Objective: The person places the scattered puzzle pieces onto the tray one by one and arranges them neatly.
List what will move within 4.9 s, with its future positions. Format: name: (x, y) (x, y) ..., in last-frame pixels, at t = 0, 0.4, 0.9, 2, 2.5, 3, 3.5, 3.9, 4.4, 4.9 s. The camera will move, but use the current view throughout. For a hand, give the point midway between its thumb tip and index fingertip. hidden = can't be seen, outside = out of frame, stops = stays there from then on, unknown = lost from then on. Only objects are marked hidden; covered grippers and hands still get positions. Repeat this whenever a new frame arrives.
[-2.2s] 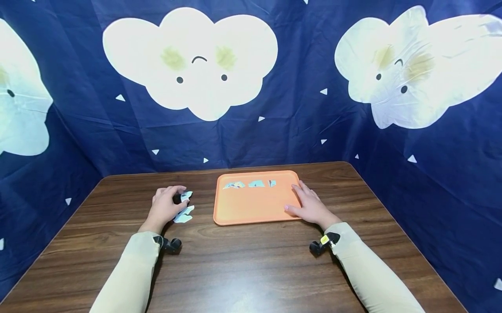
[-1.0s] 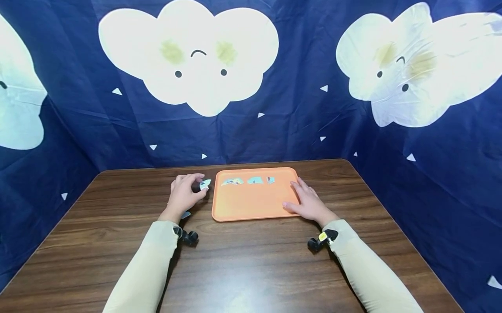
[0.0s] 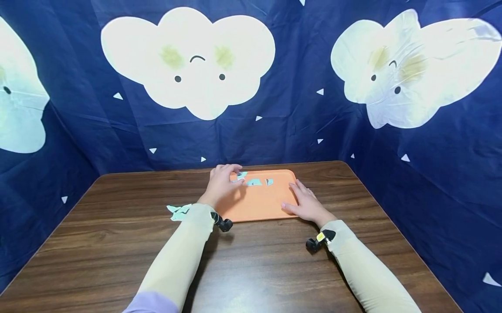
light blue puzzle piece with dark marking: (242, 176) (255, 177) (272, 180) (283, 180) stops
left hand: (236, 175) (251, 175) (267, 180) (276, 184) (271, 179) (254, 177) (223, 182) (197, 189) (179, 201) (181, 204)

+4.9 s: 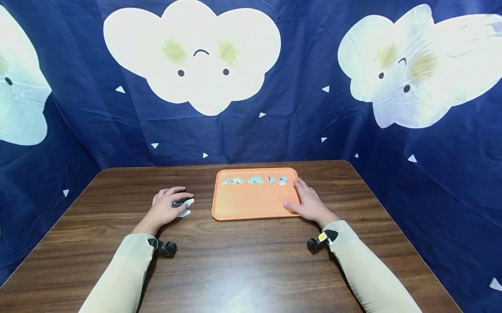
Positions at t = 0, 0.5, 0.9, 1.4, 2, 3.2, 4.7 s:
small light blue puzzle piece: (188, 203) (189, 200) (189, 200) (189, 198) (208, 192) (234, 192) (238, 192)
left hand: (182, 200) (184, 199) (181, 200) (182, 199) (201, 195) (229, 195) (232, 194)

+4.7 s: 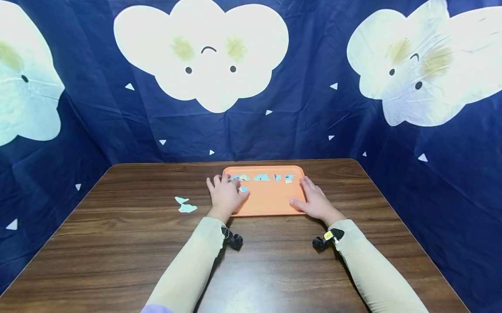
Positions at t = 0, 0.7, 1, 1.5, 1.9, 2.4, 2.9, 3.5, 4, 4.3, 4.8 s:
wide light blue puzzle piece: (187, 209) (187, 209) (187, 209) (187, 209) (187, 209) (188, 208) (188, 208) (188, 206) (189, 207) (189, 204) (199, 201)
left hand: (238, 191) (240, 189) (232, 185) (203, 193) (185, 200) (181, 207) (181, 209) (183, 206) (184, 207) (185, 205) (193, 201)

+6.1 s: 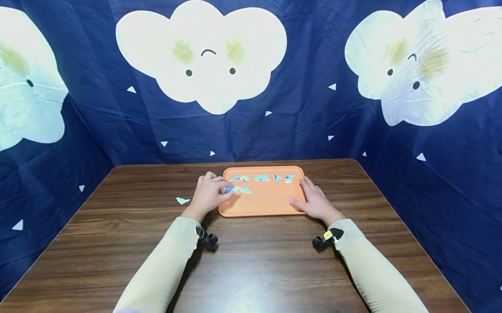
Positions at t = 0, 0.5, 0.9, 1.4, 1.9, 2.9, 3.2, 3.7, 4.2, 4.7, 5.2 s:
wide light blue puzzle piece: (231, 190) (243, 186) (250, 185) (259, 186) stops
left hand: (227, 191) (238, 188) (245, 186) (254, 187) (255, 190) (255, 187) (241, 184) (208, 185) (186, 192) (173, 199) (171, 202)

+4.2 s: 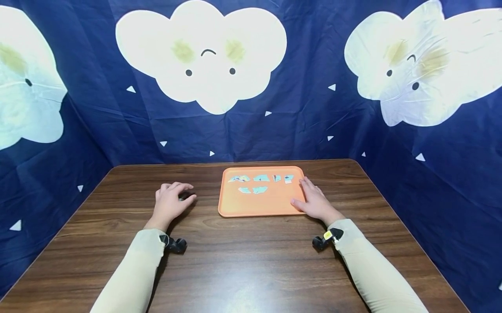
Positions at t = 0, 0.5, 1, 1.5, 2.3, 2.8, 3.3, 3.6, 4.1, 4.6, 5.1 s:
pointed light blue puzzle piece: (182, 201) (182, 201) (184, 201) (185, 200) (204, 193) (222, 191) (244, 186) (254, 186) (266, 187) (275, 189) (278, 190)
left hand: (186, 192) (173, 200) (171, 202) (172, 200) (192, 194) (211, 191) (232, 187) (242, 188) (257, 187) (265, 190) (269, 192)

